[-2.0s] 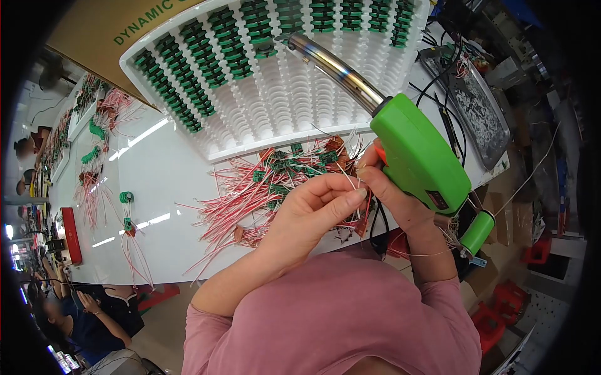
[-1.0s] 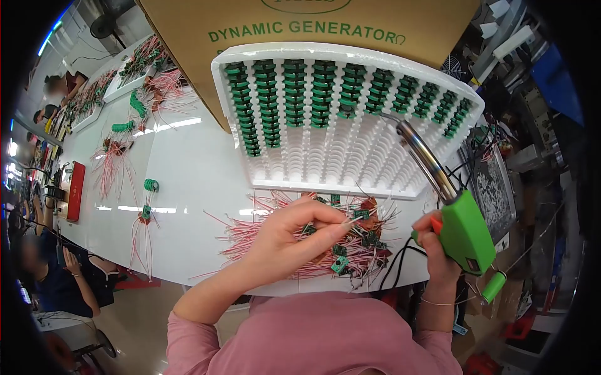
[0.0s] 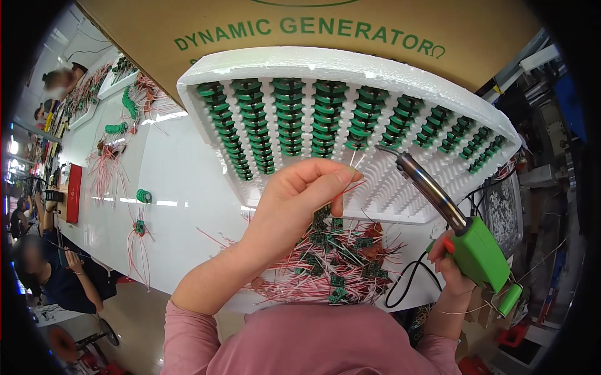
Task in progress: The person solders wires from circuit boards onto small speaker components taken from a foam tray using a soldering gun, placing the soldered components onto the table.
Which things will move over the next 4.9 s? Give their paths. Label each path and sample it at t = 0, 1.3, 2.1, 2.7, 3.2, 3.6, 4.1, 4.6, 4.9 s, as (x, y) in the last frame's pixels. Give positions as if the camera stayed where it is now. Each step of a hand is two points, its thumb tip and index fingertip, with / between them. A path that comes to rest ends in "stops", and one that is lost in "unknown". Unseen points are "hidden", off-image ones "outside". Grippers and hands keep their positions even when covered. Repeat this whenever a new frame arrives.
green soldering gun: (476, 243) (463, 229) (459, 228) (468, 223) (465, 222) (460, 220) (458, 219) stops
right hand: (431, 257)/(446, 236) (429, 251)/(429, 225) (422, 247)/(424, 235) (434, 249)/(430, 223) (436, 246)/(433, 222) (425, 243)/(427, 227) (424, 241)/(426, 234) (422, 239)/(425, 229) (424, 241)/(424, 229)

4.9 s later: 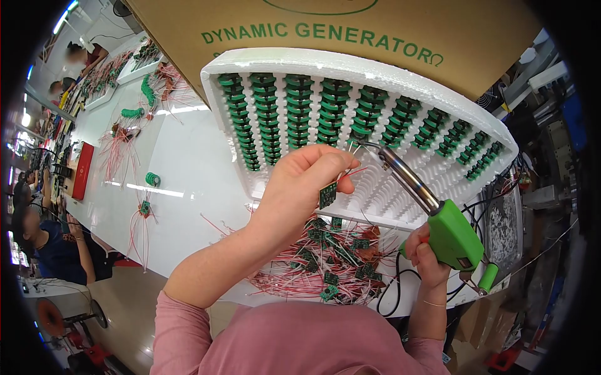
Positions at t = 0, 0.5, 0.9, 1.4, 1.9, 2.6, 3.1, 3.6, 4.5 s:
green soldering gun: (450, 225) (450, 227) (450, 228) (451, 229) (452, 229) (454, 231) (454, 232) (462, 234) (468, 224)
small circuit board with red and white wires: (328, 195) (327, 194) (327, 195) (328, 195) (327, 194) (325, 195) (323, 197) (337, 204) (350, 208)
right hand: (418, 243)/(420, 232) (419, 243)/(419, 232) (418, 243)/(420, 233) (415, 245)/(419, 237) (418, 243)/(420, 234) (423, 247)/(422, 233) (419, 250)/(417, 236) (433, 258)/(429, 231) (436, 246)/(437, 231)

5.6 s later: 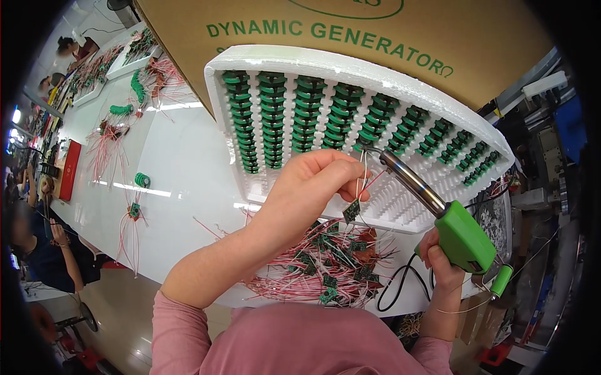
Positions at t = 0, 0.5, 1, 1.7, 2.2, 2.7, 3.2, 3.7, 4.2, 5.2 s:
green soldering gun: (459, 227) (462, 229) (461, 228) (465, 232) (465, 232) (465, 234) (465, 239) (451, 235) (461, 239) (466, 246)
small circuit board with red and white wires: (351, 211) (350, 210) (350, 211) (350, 211) (351, 211) (339, 207) (330, 214) (328, 208) (333, 225) (325, 246)
small round green speaker: (364, 144) (364, 144) (364, 144) (364, 144) (364, 144) (364, 144) (364, 147) (364, 147) (366, 157) (348, 175)
left hand: (361, 166)/(367, 177) (361, 166)/(367, 177) (361, 166)/(367, 177) (361, 166)/(366, 178) (361, 166)/(367, 179) (364, 163)/(372, 175) (358, 174)/(361, 178) (357, 164)/(363, 169) (361, 178)/(365, 177) (335, 214)/(340, 198)
right hand: (426, 251)/(428, 244) (423, 250)/(426, 248) (427, 251)/(429, 247) (431, 255)/(431, 249) (432, 254)/(430, 249) (434, 256)/(432, 252) (435, 259)/(432, 250) (418, 255)/(421, 246) (435, 259)/(428, 234) (438, 267)/(432, 238)

